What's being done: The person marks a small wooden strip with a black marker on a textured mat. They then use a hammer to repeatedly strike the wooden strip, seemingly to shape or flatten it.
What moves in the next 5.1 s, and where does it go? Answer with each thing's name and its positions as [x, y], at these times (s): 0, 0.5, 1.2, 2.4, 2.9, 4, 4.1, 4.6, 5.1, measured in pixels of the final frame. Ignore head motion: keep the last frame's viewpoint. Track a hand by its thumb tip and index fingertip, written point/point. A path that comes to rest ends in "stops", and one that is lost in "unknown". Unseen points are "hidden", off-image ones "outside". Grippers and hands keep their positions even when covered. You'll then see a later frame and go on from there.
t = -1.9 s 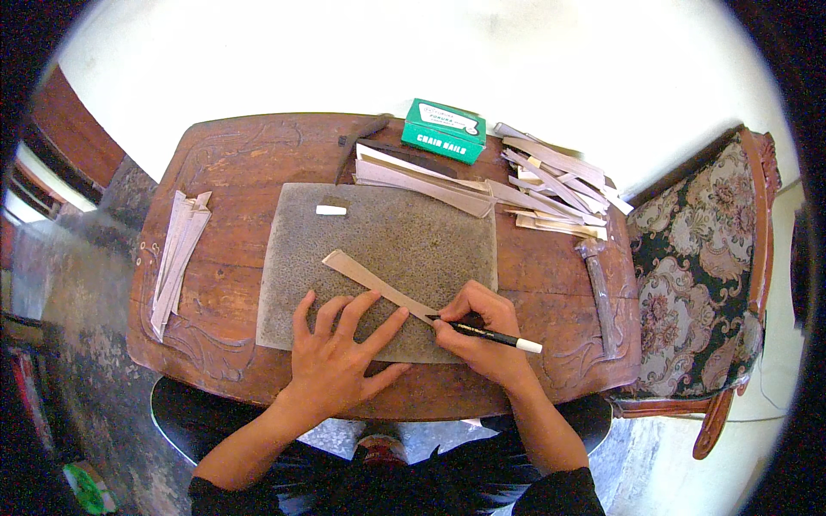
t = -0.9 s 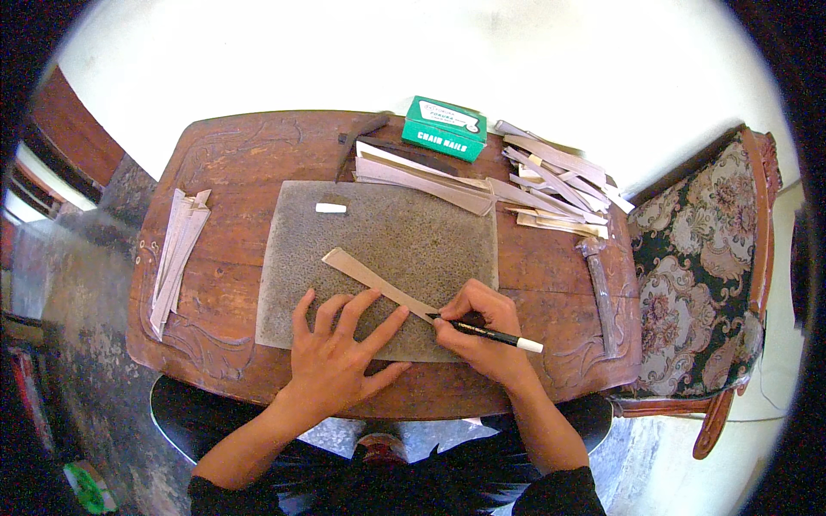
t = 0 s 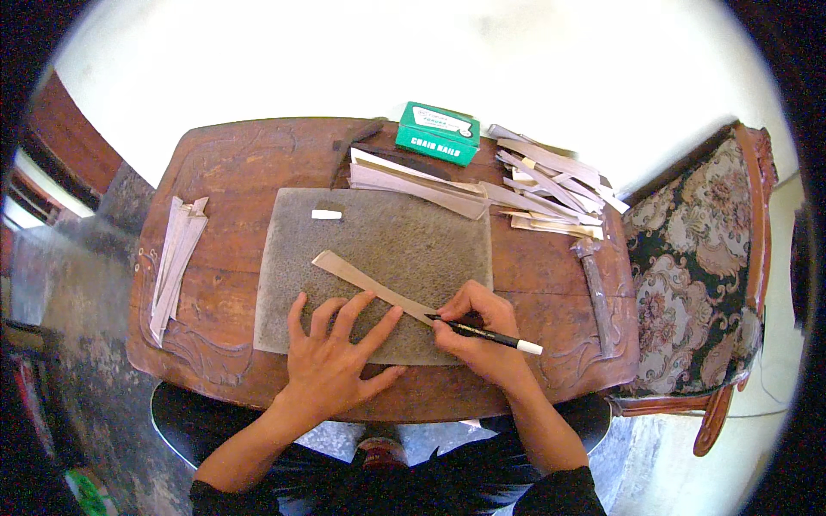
black marker: [485, 334] [483, 334] [483, 334] [492, 332] [482, 329] [481, 331] [481, 331] [480, 332] [501, 324]

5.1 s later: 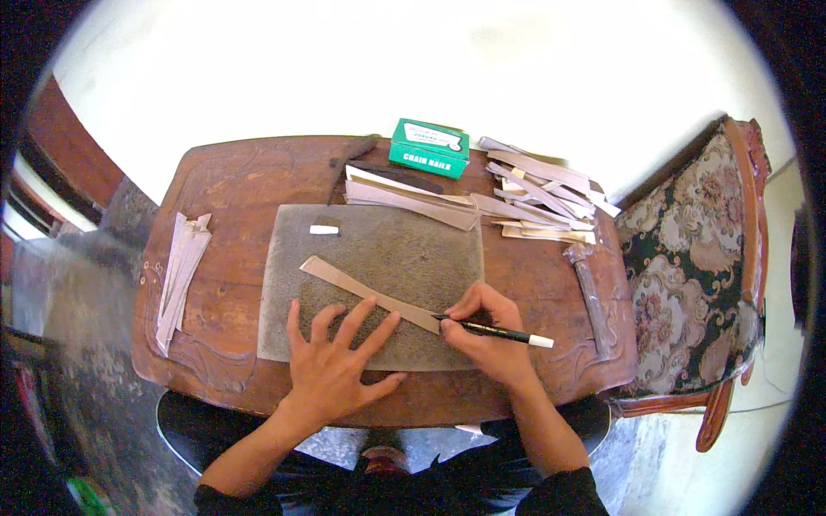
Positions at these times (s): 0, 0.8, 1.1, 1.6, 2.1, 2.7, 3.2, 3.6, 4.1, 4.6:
left hand: [400, 374]/[393, 318] [399, 376]/[394, 321] [398, 377]/[396, 321] [395, 378]/[396, 321] [395, 377]/[396, 320] [396, 377]/[395, 321] [398, 376]/[393, 322] [409, 383]/[406, 326] stops

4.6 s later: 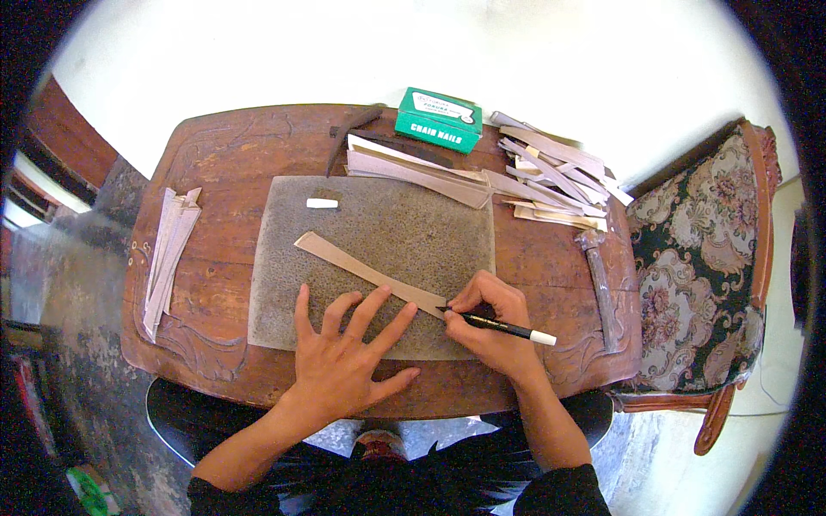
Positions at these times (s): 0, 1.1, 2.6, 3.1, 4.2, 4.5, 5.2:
black marker: [498, 325] [494, 292] [476, 305] [479, 305] [538, 277] [536, 281] [561, 262]
white marker cap: [323, 203] [323, 203] [388, 282] [403, 296] [508, 249] [511, 253] [538, 231]
left hand: [412, 372]/[413, 310] [410, 366]/[405, 308] [374, 282]/[378, 271] [390, 299]/[399, 287] [489, 252]/[499, 242] [487, 255]/[502, 242] [323, 276]/[333, 247]
right hand: [448, 315]/[464, 309] [451, 323]/[469, 309] [439, 303]/[454, 290] [429, 306]/[441, 297] [546, 291]/[548, 280] [543, 298]/[547, 287] [422, 312]/[418, 285]

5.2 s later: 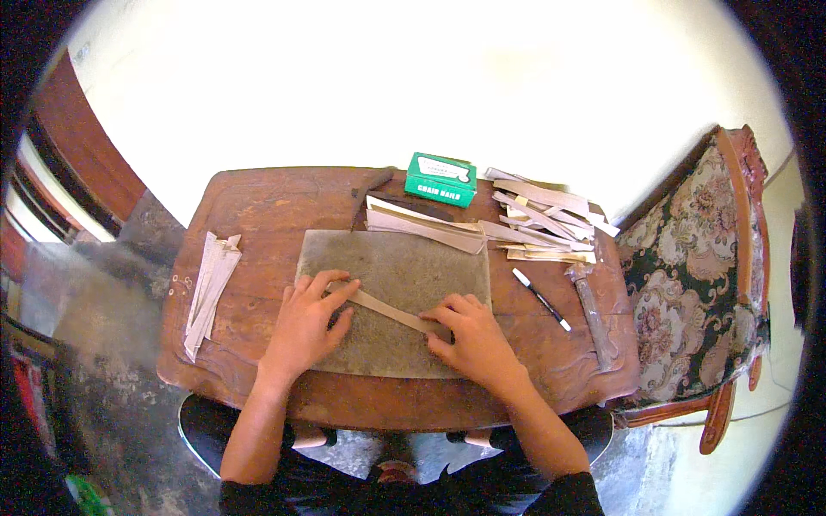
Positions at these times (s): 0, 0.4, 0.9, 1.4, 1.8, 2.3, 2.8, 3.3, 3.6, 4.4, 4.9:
stack of wooden strips: [425, 226] [425, 226] [425, 224] [423, 225] [420, 226] [417, 237] [410, 254] stops
thin metal chisel: hidden hidden hidden hidden hidden hidden [407, 221] [410, 223] [413, 225] [378, 332] [379, 335]
left hand: [347, 312]/[355, 288] [350, 328]/[353, 307] [355, 326]/[349, 300] [356, 324]/[351, 298] [355, 322]/[350, 297] [350, 311]/[345, 281] [350, 302]/[344, 272] [350, 301]/[345, 274] [349, 301]/[345, 276] [352, 339]/[354, 318] [365, 345]/[364, 328]
right hand: [430, 341]/[426, 319] [434, 336]/[424, 313] [443, 240]/[447, 219] [441, 241]/[441, 223] [431, 248]/[431, 224] [432, 256]/[427, 230] [428, 222]/[433, 222] [432, 220]/[436, 220] [428, 232]/[434, 225] [421, 341]/[424, 328] [409, 214]/[409, 197]

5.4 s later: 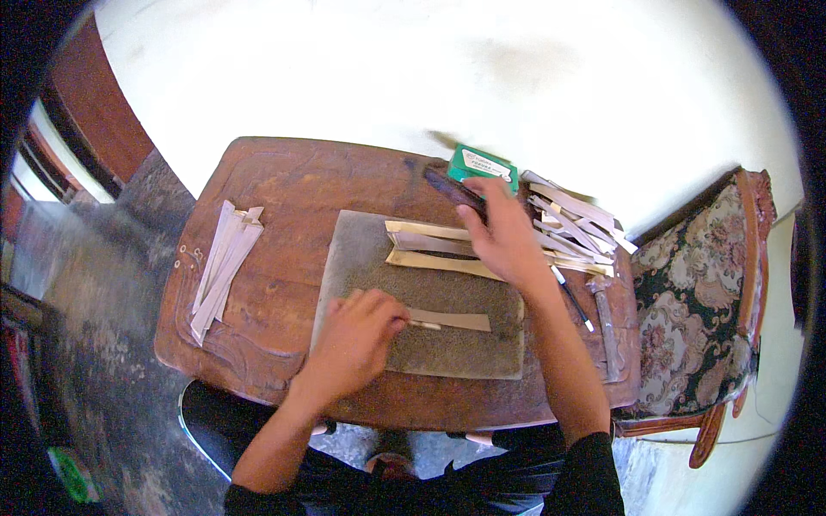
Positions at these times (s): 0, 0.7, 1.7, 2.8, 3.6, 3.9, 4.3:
thin metal chisel: [401, 321] [356, 287] [388, 277] [394, 295] stops
dark-handled hammer: [456, 191] [454, 320] [495, 304] [494, 283] [512, 262] [483, 273] [482, 281]
left hand: [392, 327]/[398, 315] [357, 298]/[360, 291] [389, 287]/[389, 284] [408, 296]/[408, 280] stops
right hand: [462, 213]/[468, 187] [461, 336]/[473, 316] [480, 333]/[491, 321] [484, 312]/[491, 296] [488, 299]/[502, 300] [477, 305]/[495, 304] [474, 309]/[495, 315]

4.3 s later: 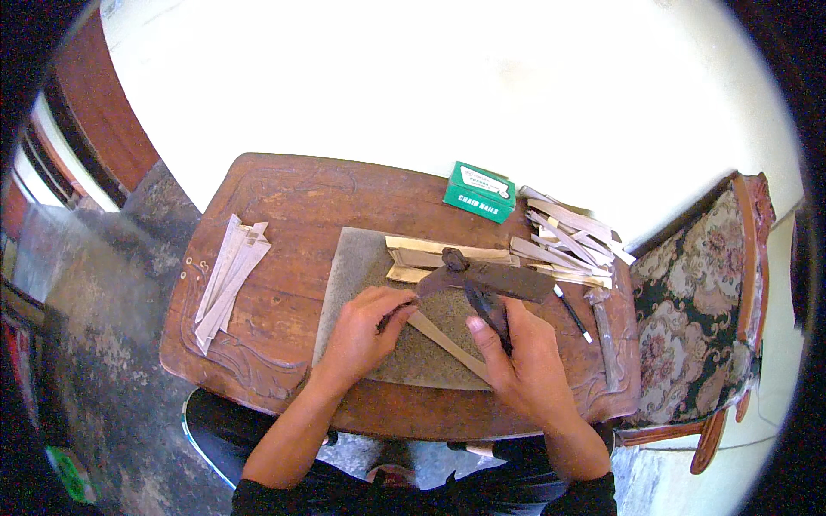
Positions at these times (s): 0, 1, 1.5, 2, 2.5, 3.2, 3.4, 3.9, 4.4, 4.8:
thin metal chisel: [394, 311] [382, 287] [392, 295] [400, 316] [402, 317] [403, 315] [401, 315] [402, 315] [404, 315] [397, 292]
dark-handled hammer: [479, 295] [465, 344] [470, 340] [522, 304] [488, 309] [471, 326] [502, 309] [510, 305] [483, 314] [481, 336]
left hand: [409, 312]/[409, 296] [392, 296]/[392, 293] [397, 303]/[396, 301] [412, 316]/[412, 303] [414, 318]/[414, 303] [413, 316]/[414, 300] [413, 316]/[413, 300] [414, 317]/[415, 301] [414, 317]/[414, 301] [401, 305]/[400, 299]
right hand: [471, 323]/[492, 328] [464, 358]/[479, 335] [466, 355]/[481, 335] [504, 337]/[509, 316] [479, 342]/[487, 319] [469, 350]/[483, 349] [484, 350]/[490, 332] [489, 343]/[490, 335] [477, 342]/[477, 321] [467, 348]/[489, 329]

